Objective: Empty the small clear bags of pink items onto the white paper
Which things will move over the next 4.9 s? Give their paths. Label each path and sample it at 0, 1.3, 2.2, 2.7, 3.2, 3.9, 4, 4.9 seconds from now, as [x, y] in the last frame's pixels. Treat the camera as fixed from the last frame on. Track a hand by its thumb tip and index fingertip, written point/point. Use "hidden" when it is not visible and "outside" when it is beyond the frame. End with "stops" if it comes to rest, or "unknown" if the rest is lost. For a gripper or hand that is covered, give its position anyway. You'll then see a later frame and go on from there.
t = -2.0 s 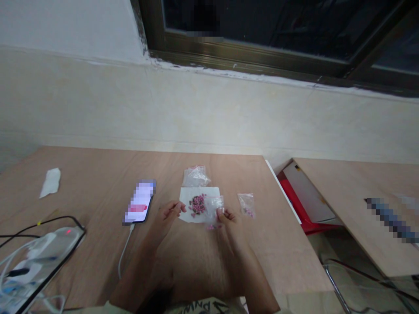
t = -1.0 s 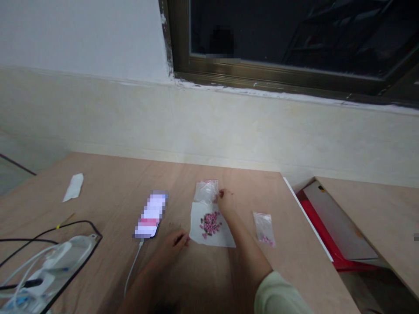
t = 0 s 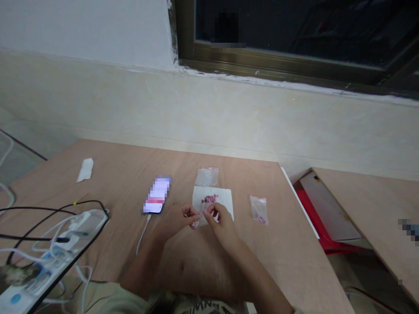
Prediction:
small clear zip bag: [202, 216] [193, 213] [195, 207] stops
left hand: [200, 216]/[195, 221] [197, 222]/[196, 206] [196, 214]/[195, 200] [199, 218]/[198, 205] [197, 216]/[196, 202] [197, 218]/[195, 205] [196, 219]/[194, 206] [197, 216]/[197, 204]
right hand: [207, 210]/[208, 213] [215, 205]/[213, 208] [220, 207]/[216, 202] [209, 205]/[209, 205] [217, 211]/[215, 212] stops

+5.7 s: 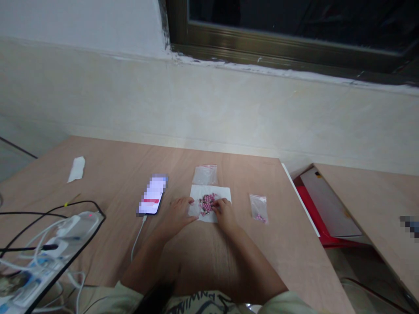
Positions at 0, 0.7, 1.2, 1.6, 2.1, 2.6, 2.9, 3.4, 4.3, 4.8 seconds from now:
small clear zip bag: [194, 209] [192, 210] [193, 211] [194, 208] [195, 209] [197, 211] [202, 216] [203, 219] [207, 217] [244, 208]
left hand: [195, 216]/[194, 203] [193, 219]/[191, 206] [194, 221]/[192, 207] [195, 215]/[194, 202] [199, 213]/[196, 201] [200, 216]/[197, 203] [196, 206]/[197, 208] [195, 213]/[196, 216] [201, 213]/[201, 217] [194, 209]/[197, 210]
right hand: [214, 207]/[211, 206] [214, 210]/[212, 208] [213, 209]/[213, 209] [214, 206]/[214, 207] [201, 205]/[200, 204] [205, 211]/[202, 213] [211, 205]/[211, 204] [209, 212]/[208, 215] [209, 209]/[210, 212] [244, 208]/[243, 214]

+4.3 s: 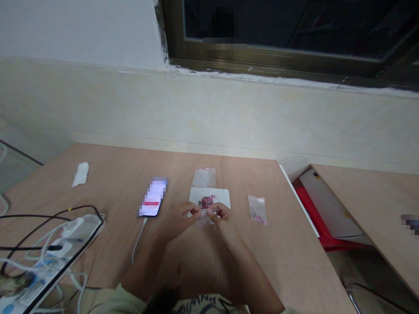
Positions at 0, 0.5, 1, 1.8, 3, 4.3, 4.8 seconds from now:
small clear zip bag: [205, 216] [240, 208] [248, 208] [259, 208] stops
small clear zip bag: hidden hidden hidden [204, 177] [202, 206] [190, 220] [190, 207]
left hand: [199, 213]/[200, 217] [193, 209]/[195, 211] [187, 206]/[188, 212] [184, 210]/[186, 211] [192, 208]/[194, 211] [182, 225]/[196, 215] [193, 216]/[194, 199]
right hand: [207, 209]/[208, 212] [242, 208]/[241, 215] unknown

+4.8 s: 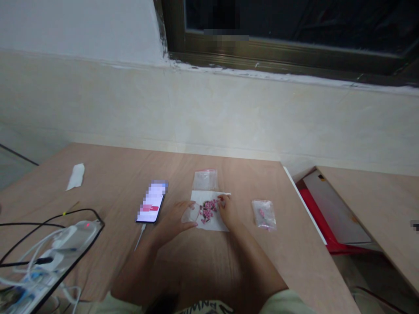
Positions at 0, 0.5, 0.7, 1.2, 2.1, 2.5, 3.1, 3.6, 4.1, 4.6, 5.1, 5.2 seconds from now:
left hand: [195, 223]/[195, 205] [199, 219]/[197, 202] [197, 220]/[195, 202] [198, 219]/[196, 202] [200, 219]/[197, 202] [198, 215]/[195, 199] [197, 221]/[195, 204] [199, 217]/[196, 201] [190, 213]/[186, 201] [186, 214]/[184, 211] [188, 213]/[189, 211] [189, 212]/[191, 209]
right hand: [218, 202]/[216, 200] [207, 203]/[206, 200] [214, 200]/[213, 198] [208, 201]/[206, 201] [207, 202]/[207, 199] [213, 201]/[211, 202] [214, 205]/[214, 205] [205, 205]/[204, 205] [208, 204]/[207, 208] [221, 208]/[220, 205] [212, 203]/[210, 203] [208, 204]/[207, 204]

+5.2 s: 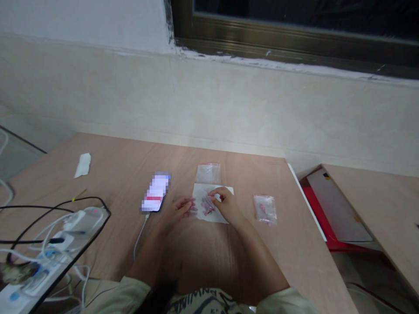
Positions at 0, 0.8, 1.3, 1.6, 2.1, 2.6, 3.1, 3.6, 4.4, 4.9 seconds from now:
small clear zip bag: [199, 206] [202, 206] [200, 199] [199, 196] [200, 205] [203, 203] [201, 202] [198, 206] [199, 202] [199, 206]
right hand: [210, 196]/[209, 196] [213, 199]/[209, 200] [217, 201]/[217, 199] [217, 202]/[216, 202] [218, 201]/[218, 203] [216, 197]/[216, 199] [215, 196]/[215, 197] [217, 200]/[214, 198] [217, 195]/[217, 196] [209, 203]/[206, 202]

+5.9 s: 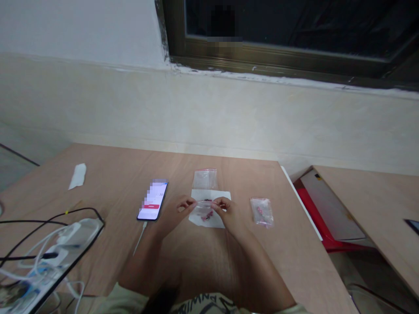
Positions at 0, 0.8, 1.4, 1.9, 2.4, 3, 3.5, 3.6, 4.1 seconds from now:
small clear zip bag: [204, 211] [206, 220] [207, 211] [227, 213] [261, 209] stops
small clear zip bag: hidden hidden hidden hidden hidden [205, 179] [204, 195] [202, 208] [203, 218]
left hand: [196, 204]/[198, 206] [197, 213]/[198, 217] [197, 206]/[198, 209] [193, 208]/[195, 208] [188, 217]/[189, 221] [185, 218]/[188, 222] [185, 209]/[190, 206] [189, 211]/[193, 213] [192, 224]/[192, 228]
right hand: [212, 203]/[212, 207] [208, 213]/[208, 215] [211, 202]/[213, 207] [232, 210]/[231, 219] [264, 203]/[271, 202] [204, 186]/[200, 186] [217, 191]/[211, 194] [216, 202]/[211, 206] [215, 214]/[218, 212]

